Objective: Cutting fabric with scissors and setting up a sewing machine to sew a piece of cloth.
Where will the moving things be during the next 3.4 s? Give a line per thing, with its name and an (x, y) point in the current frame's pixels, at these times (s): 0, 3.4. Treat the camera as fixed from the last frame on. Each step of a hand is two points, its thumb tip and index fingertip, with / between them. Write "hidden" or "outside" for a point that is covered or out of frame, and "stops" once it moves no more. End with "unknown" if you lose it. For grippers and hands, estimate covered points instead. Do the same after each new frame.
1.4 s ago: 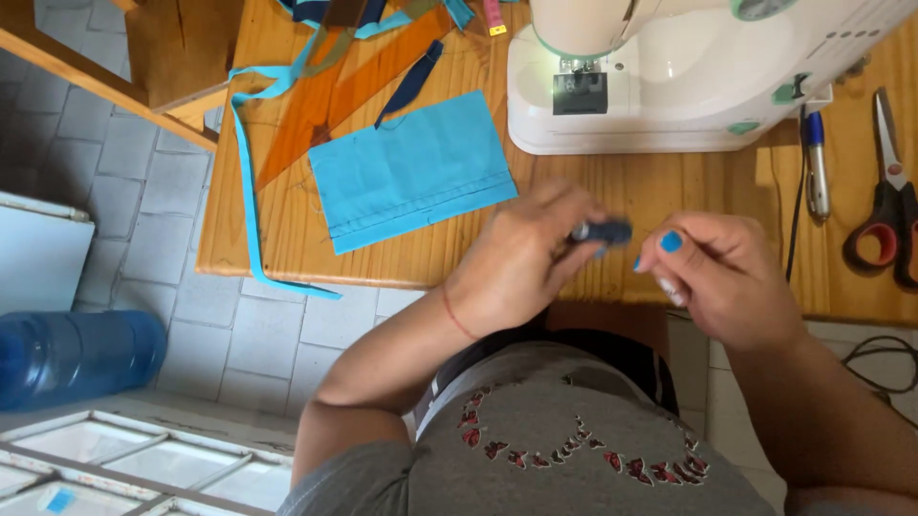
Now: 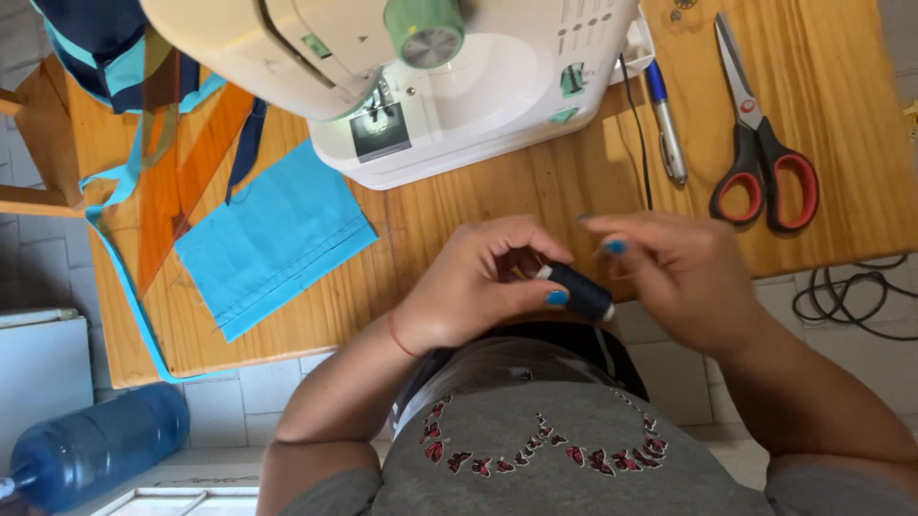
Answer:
left hand: (564, 281)/(562, 249) (471, 100)/(423, 135)
right hand: (606, 242)/(582, 233) outside

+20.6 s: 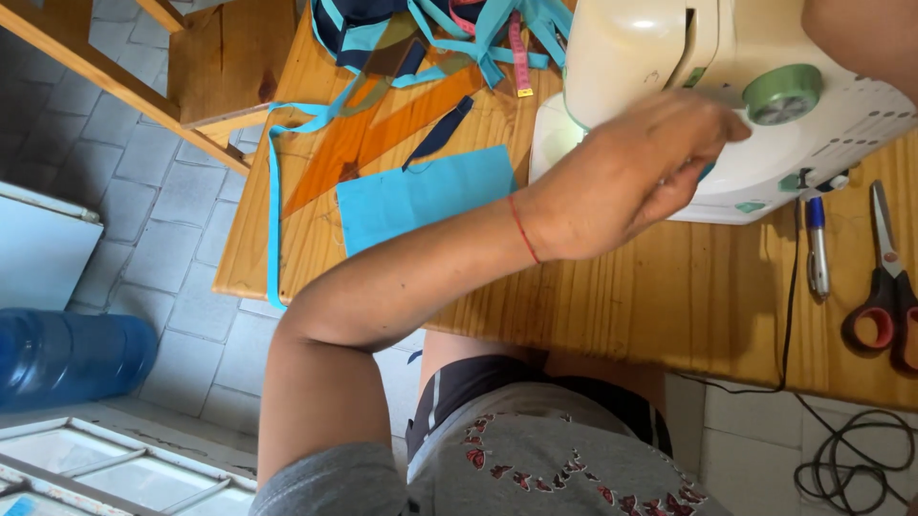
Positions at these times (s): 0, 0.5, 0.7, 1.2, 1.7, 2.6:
left hand: (710, 158)/(727, 161) (656, 214)/(652, 222) (644, 207)/(646, 214) (617, 204)/(621, 209) (577, 183)/(584, 184) (596, 94)/(596, 108)

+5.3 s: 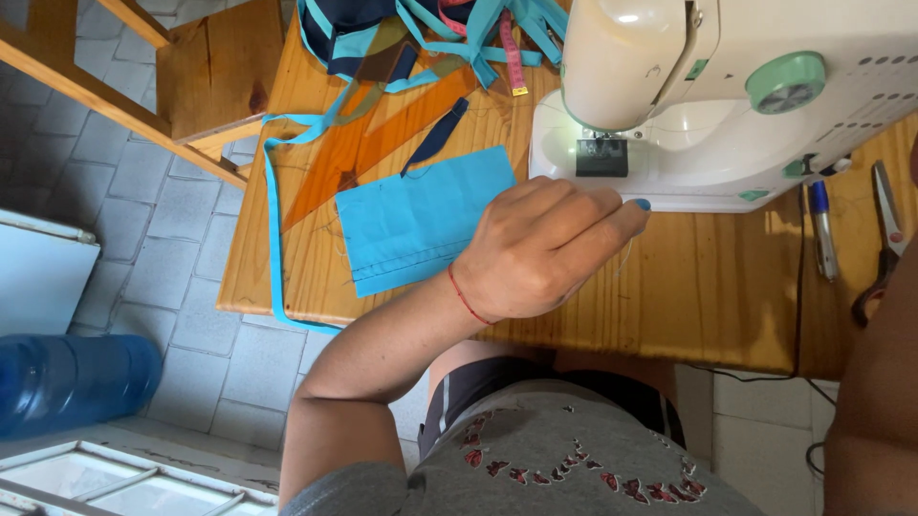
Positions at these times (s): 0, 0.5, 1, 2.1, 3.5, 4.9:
thin sewing thread: (627, 251) (623, 246) (633, 242) (605, 202) (620, 161) hidden
left hand: (619, 221)/(640, 211) (617, 213)/(636, 207) (612, 269)/(627, 268) (588, 197)/(599, 157) (611, 166)/(595, 183) (677, 41)/(678, 16)

